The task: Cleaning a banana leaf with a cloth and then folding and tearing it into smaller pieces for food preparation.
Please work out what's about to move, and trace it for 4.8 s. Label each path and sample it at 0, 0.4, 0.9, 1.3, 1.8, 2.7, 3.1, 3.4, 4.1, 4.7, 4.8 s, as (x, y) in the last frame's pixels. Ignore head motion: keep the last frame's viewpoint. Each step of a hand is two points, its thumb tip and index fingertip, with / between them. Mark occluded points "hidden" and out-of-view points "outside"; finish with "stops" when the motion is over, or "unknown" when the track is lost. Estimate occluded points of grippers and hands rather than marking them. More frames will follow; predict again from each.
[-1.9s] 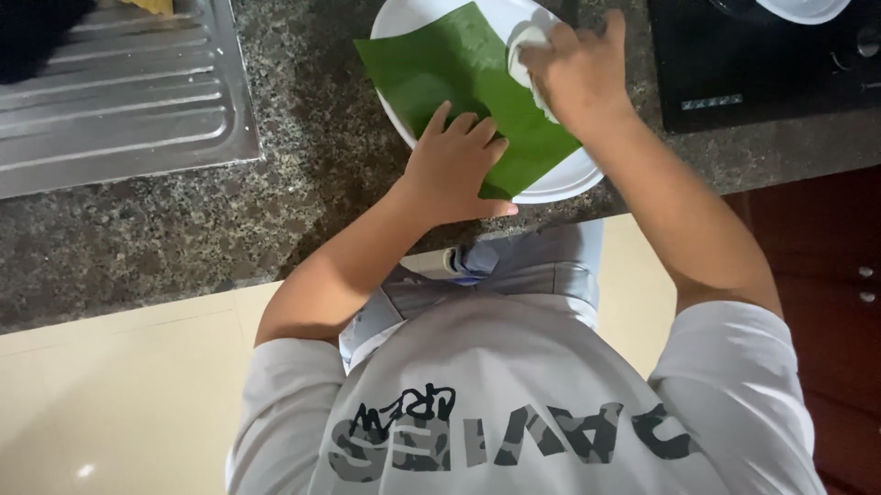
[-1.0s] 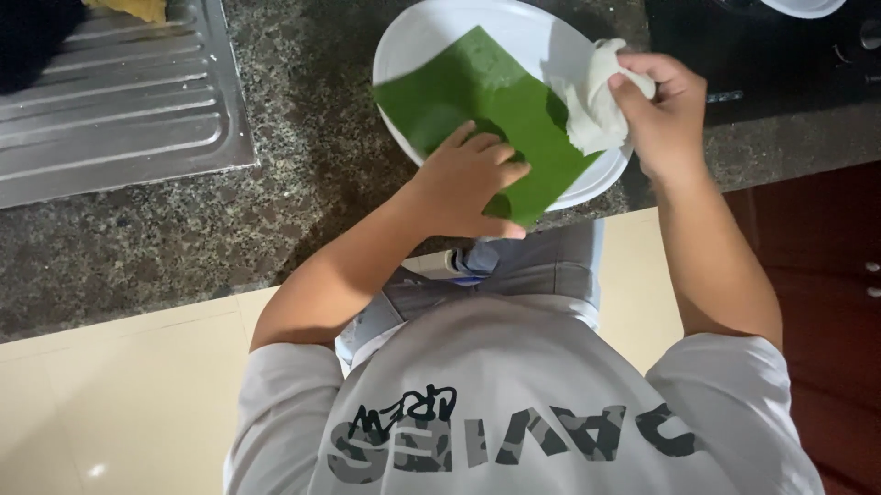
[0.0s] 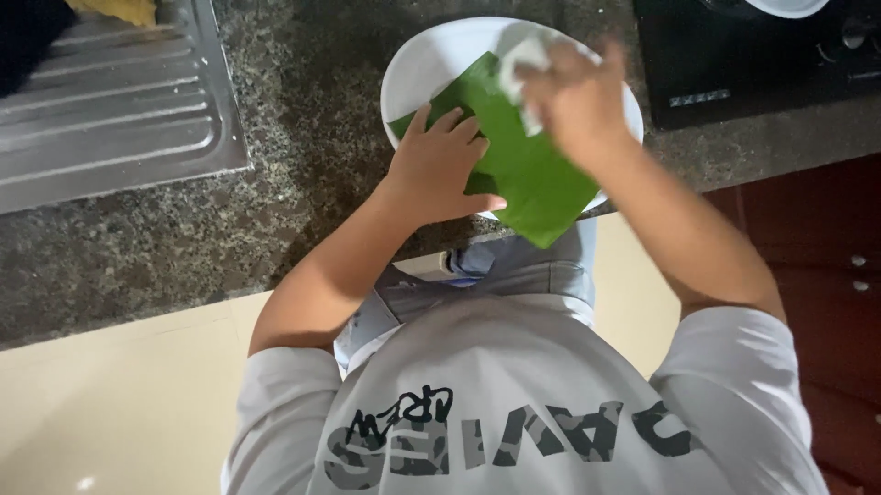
green banana leaf: (504, 147) (505, 146) (501, 149) (502, 150) (501, 152) (505, 134) (522, 116) (520, 112) (559, 69) (490, 79) (489, 80)
white cloth: (524, 76) (525, 65) (483, 73) (505, 46) (484, 59) (594, 42) (663, 57) (678, 51) (702, 53) (687, 49) (686, 49)
white oval plate: (512, 120) (512, 120) (510, 118) (512, 121) (513, 121) (504, 109) (501, 93) (494, 96) stops
left hand: (501, 203)/(482, 143) (499, 203)/(481, 145) (497, 204)/(477, 148) (497, 205)/(479, 147) (496, 199)/(476, 140) (499, 185)/(474, 129) (461, 100)/(452, 79) (514, 192)/(495, 157) (440, 67)/(448, 82) (455, 93)/(430, 41) (452, 101)/(440, 54)
right hand: (534, 89)/(515, 83) (539, 72)/(517, 53) (501, 87)/(480, 77) (514, 57)/(502, 61) (501, 65)/(485, 63) (613, 42)/(604, 22) (696, 52)/(693, 30) (706, 46)/(700, 25) (722, 40)/(703, 22) (730, 38)/(702, 20) (731, 37)/(701, 21)

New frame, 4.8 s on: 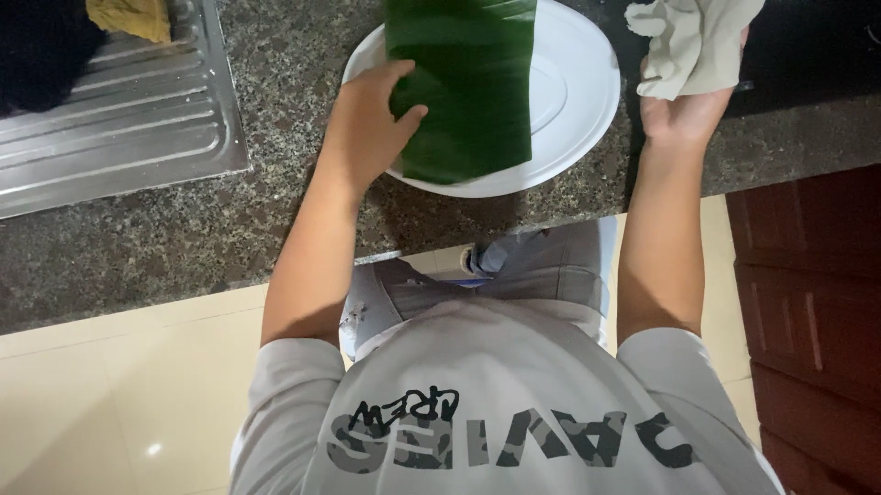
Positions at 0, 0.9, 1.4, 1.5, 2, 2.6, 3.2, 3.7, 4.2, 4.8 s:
green banana leaf: (461, 83) (500, 83) (495, 84) (499, 81) (496, 89) (496, 78) (496, 78) (496, 78) (494, 87) (494, 70)
white cloth: (688, 41) (625, 42) (535, 27) (572, 24) (522, 3) (522, 19) (425, 34) (266, 39) (272, 59) (272, 59)
left hand: (422, 105)/(411, 58) (448, 139)/(444, 129) (444, 141)/(443, 127) (444, 141)/(442, 129) (446, 140)/(442, 135) (436, 110)/(436, 101) (441, 87)/(400, 47) (268, 49)/(236, 43) (414, 78)/(401, 52) (445, 107)/(426, 59)
right hand: (738, 26)/(706, 9) (642, 37)/(652, 23) (542, 31)/(549, 33) (574, 1)/(585, 18) (531, 26)/(514, 26) (542, 6)/outside (525, 126)/(471, 24) (615, 23)/outside (546, 38)/(579, 7) (544, 33)/(573, 27)

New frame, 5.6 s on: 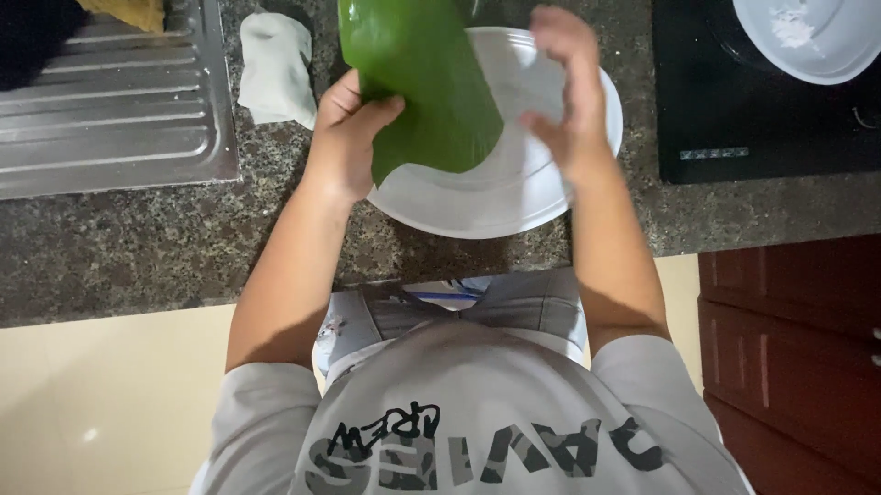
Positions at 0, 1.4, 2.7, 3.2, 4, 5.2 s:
green banana leaf: (420, 83) (465, 78) (464, 106) (464, 110) stops
left hand: (397, 101)/(405, 70) (413, 93)/(412, 61) (420, 109)/(422, 77) (466, 132)/(424, 72) (459, 130)/(425, 83) (467, 132)/(446, 98)
right hand: (549, 71)/(536, 23) (538, 99)/(550, 71) (493, 126)/(501, 64) (488, 118)/(481, 88) (475, 130)/(472, 109) (479, 131)/(498, 76)

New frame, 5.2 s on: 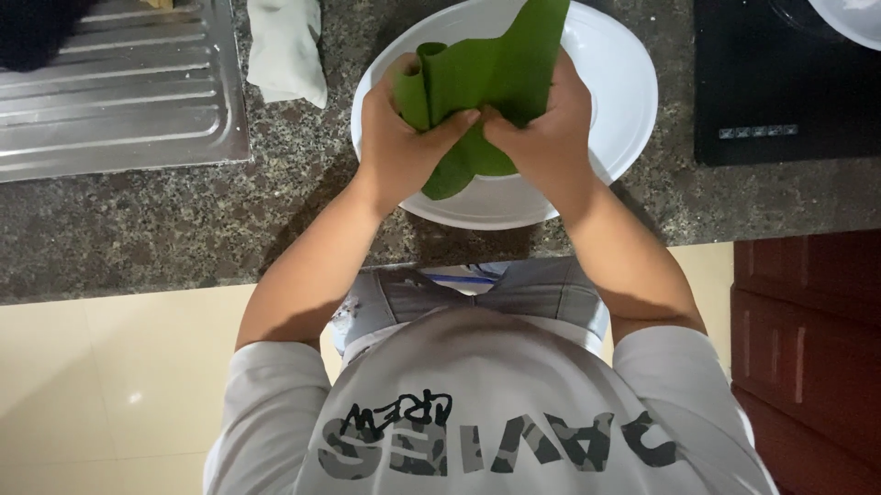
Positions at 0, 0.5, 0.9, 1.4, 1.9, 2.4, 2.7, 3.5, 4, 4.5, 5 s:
green banana leaf: (475, 89) (390, 231) (404, 98) (411, 79) (424, 81) (427, 73) (424, 74) (424, 71) (435, 76) (433, 80) (425, 68)
narrow banana leaf strip: hidden (543, 79) (517, 130) (543, 87) (483, 92) (484, 83) (483, 84) (479, 82) (490, 86) (495, 83) (486, 84)
left hand: (477, 108)/(455, 70) (389, 287)/(427, 264) (418, 82)/(409, 43) (426, 63)/(409, 26) (459, 89)/(468, 60) (457, 83)/(445, 46) (456, 83)/(440, 45) (452, 77)/(429, 42) (465, 92)/(443, 61) (462, 94)/(455, 59) (442, 77)/(439, 48)
right hand: (492, 107)/(513, 45) (529, 61)/(549, 14) (508, 115)/(506, 66) (551, 87)/(553, 71) (498, 87)/(518, 94) (497, 85)/(521, 87) (498, 82)/(524, 88) (501, 79)/(512, 84) (475, 108)/(471, 82) (482, 107)/(483, 55) (503, 103)/(489, 97)

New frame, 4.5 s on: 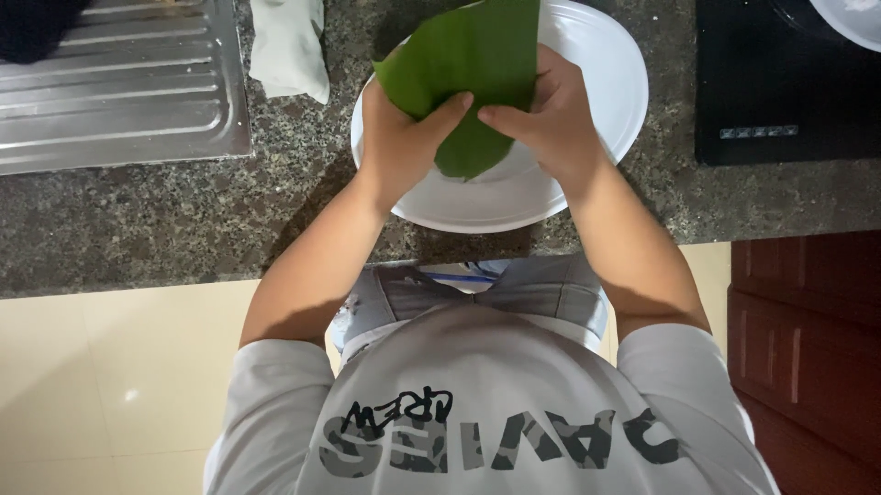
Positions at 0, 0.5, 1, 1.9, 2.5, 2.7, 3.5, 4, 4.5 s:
green banana leaf: (434, 76) (426, 64) (415, 59) (414, 60) (415, 58) (425, 63) (445, 75) stops
narrow banana leaf strip: (496, 80) (487, 81) (476, 78) (475, 80) (478, 78) (486, 78) (503, 81) stops
left hand: (463, 91)/(456, 56) (443, 73)/(440, 44) (431, 61)/(423, 30) (438, 64)/(427, 40) (440, 63)/(424, 36) (450, 76)/(434, 40) (464, 96)/(447, 56) (464, 96)/(446, 51) (461, 90)/(445, 44)
right hand: (483, 104)/(484, 51) (504, 101)/(489, 95) (499, 104)/(500, 110) (495, 109)/(510, 114) (495, 111)/(513, 117) (509, 105)/(514, 104) (532, 79)/(533, 91) (529, 74)/(533, 92) (536, 71)/(537, 82)

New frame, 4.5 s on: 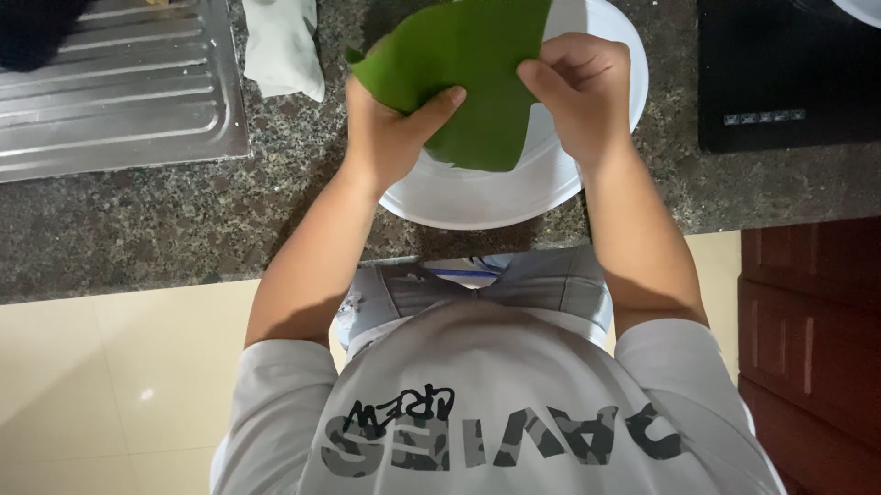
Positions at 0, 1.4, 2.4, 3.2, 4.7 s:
green banana leaf: (436, 71) (373, 40) (450, 73) (455, 73) (462, 75)
narrow banana leaf strip: (496, 76) (449, 52) (508, 75) (516, 72) (523, 70)
left hand: (453, 83)/(435, 36) (382, 34)/(353, 1) (469, 92)/(458, 58) (465, 94)/(458, 67) (471, 100)/(464, 71)
right hand: (530, 62)/(532, 73) (485, 83)/(493, 98) (471, 115)/(471, 66) (480, 105)/(476, 69) (494, 97)/(498, 69)

